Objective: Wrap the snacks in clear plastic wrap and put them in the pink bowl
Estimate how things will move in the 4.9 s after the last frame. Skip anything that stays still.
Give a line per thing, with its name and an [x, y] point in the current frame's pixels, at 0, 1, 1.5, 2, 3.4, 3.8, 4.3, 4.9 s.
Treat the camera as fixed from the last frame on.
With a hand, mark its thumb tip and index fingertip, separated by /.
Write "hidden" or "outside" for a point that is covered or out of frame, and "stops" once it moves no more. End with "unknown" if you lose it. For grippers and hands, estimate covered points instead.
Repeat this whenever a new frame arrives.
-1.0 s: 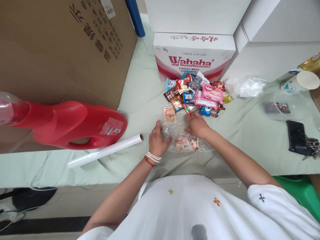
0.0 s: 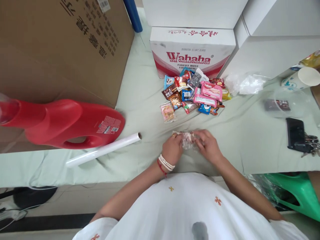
red snack packet: [187, 140] [190, 135] [234, 121] [283, 104] stops
clear plastic wrap sheet: [187, 140] [192, 139] [235, 124] [282, 106] stops
clear plastic wrap sheet: hidden hidden hidden hidden [208, 142] [197, 134] [196, 137] [189, 148]
left hand: [179, 140]/[185, 137] [190, 153]/[191, 139] [162, 155]/[158, 148] [158, 137]/[161, 137] [205, 146]/[203, 141] [188, 140]/[185, 143] [190, 146]/[189, 149] [191, 138]/[189, 139]

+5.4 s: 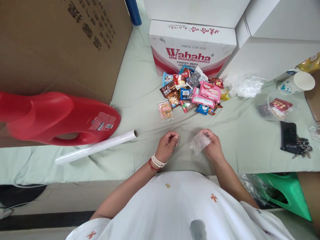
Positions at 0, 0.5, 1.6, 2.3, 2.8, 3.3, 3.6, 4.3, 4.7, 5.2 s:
clear plastic wrap sheet: [199, 142] [195, 147] [198, 137] [190, 133] [189, 137] [188, 139] [188, 139] [194, 147] [189, 160] [190, 130]
left hand: [180, 136]/[179, 138] [192, 140]/[191, 143] [196, 143]/[193, 146] [181, 136]/[177, 139] [178, 140]/[176, 140] [179, 133]/[176, 140] [187, 144]/[183, 140] [171, 145]/[172, 148] [184, 175]/[192, 173] [168, 154]/[171, 158]
right hand: [197, 137]/[198, 136] [193, 141]/[194, 141] [202, 139]/[201, 134] [205, 140]/[202, 140] [196, 133]/[196, 134] [201, 136]/[199, 136] [198, 135]/[196, 138] [213, 146]/[213, 144] [188, 147]/[187, 150] [203, 125]/[199, 129]

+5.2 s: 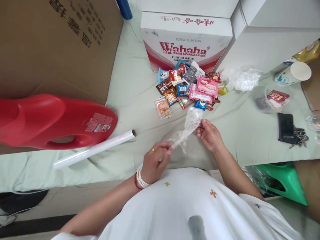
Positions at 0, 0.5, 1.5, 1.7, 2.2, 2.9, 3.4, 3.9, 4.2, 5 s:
clear plastic wrap sheet: [189, 127] [177, 138] [185, 142] [186, 148] [176, 148] [177, 146] [187, 140] [189, 137] [188, 136] [194, 138]
left hand: [169, 152]/[171, 155] [158, 143]/[158, 147] [167, 132]/[166, 139] [174, 136]/[172, 144] [159, 136]/[160, 142] [150, 137]/[151, 138] [177, 132]/[170, 141] [168, 125]/[169, 131] [162, 121]/[167, 124] [183, 140]/[183, 127]
right hand: [202, 121]/[198, 125] [189, 134]/[191, 138] [205, 139]/[203, 138] [192, 136]/[192, 132] [190, 136]/[193, 137] [198, 128]/[199, 130] [204, 130]/[206, 132] [218, 135]/[212, 131] [209, 117]/[208, 120] [219, 119]/[219, 122]

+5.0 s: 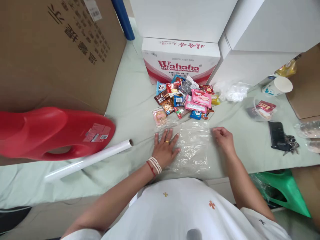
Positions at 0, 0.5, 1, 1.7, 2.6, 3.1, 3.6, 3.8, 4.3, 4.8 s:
clear plastic wrap sheet: [190, 147] [187, 148] [187, 148] [181, 151] [181, 136] [182, 141] [182, 142] [182, 142] [186, 143] [188, 143]
pink wafer packets: [199, 101] [200, 98] [197, 112] [181, 140] [185, 141] [181, 141] [179, 143] [180, 142] [180, 143] [185, 143]
left hand: [180, 149]/[180, 136] [179, 151]/[178, 136] [171, 142]/[170, 129] [161, 174]/[165, 167] [170, 144]/[179, 137] [178, 145]/[185, 142] [164, 141]/[167, 138] [157, 141]/[159, 142] [173, 142]/[170, 147] [180, 142]/[176, 132]
right hand: [214, 127]/[214, 130] [198, 106]/[201, 88] [197, 124]/[198, 108] [195, 171]/[193, 169] [183, 126]/[180, 120] [185, 141]/[177, 136] [187, 145]/[176, 145] [189, 145]/[176, 145] [189, 147]/[177, 147] [201, 143]/[202, 139]

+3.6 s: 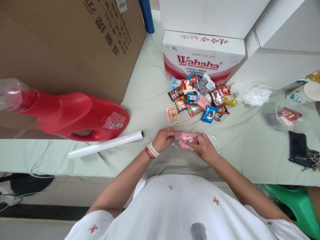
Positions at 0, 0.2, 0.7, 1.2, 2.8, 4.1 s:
clear plastic wrap sheet: [191, 141] [191, 141] [196, 142] [197, 142] hidden [287, 112]
pink wafer packets: [188, 141] [189, 140] [189, 141] [194, 142] hidden [286, 110]
left hand: [174, 137]/[177, 135] [167, 136]/[168, 138] [182, 139]/[179, 143] [189, 140]/[185, 130] [172, 150]/[170, 145] [198, 137]/[194, 139]
right hand: [196, 144]/[184, 143] [198, 144]/[185, 142] [198, 147]/[185, 144] [210, 144]/[211, 140] unknown

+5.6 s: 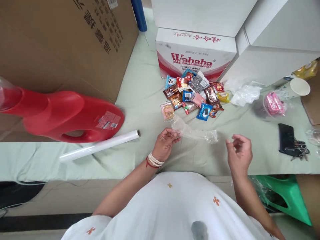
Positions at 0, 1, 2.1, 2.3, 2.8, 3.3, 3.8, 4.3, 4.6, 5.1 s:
clear plastic wrap sheet: [194, 132] [186, 129] [191, 133] [190, 131] [185, 133] [189, 139] [194, 143] stops
clear packet with orange snack: [167, 111] [167, 111] [167, 111] [167, 111] [167, 111] [167, 111] [167, 111] [167, 111] [163, 108] [197, 99]
left hand: [178, 134]/[173, 134] [179, 133]/[175, 135] [182, 128]/[180, 133] [189, 134]/[184, 137] [172, 124]/[171, 133] [166, 128]/[162, 132] [178, 146]/[181, 134] [176, 157]/[182, 148] [173, 154]/[178, 147] [171, 146]/[176, 140]
right hand: [220, 140]/[225, 136] [196, 132]/[197, 131] [211, 125]/[210, 129] [207, 127]/[200, 130] [197, 134]/[199, 135] [218, 139]/[219, 140] [212, 138]/[215, 140] [178, 111]/[182, 112] [168, 112]/[168, 108] [198, 103]/[199, 98]

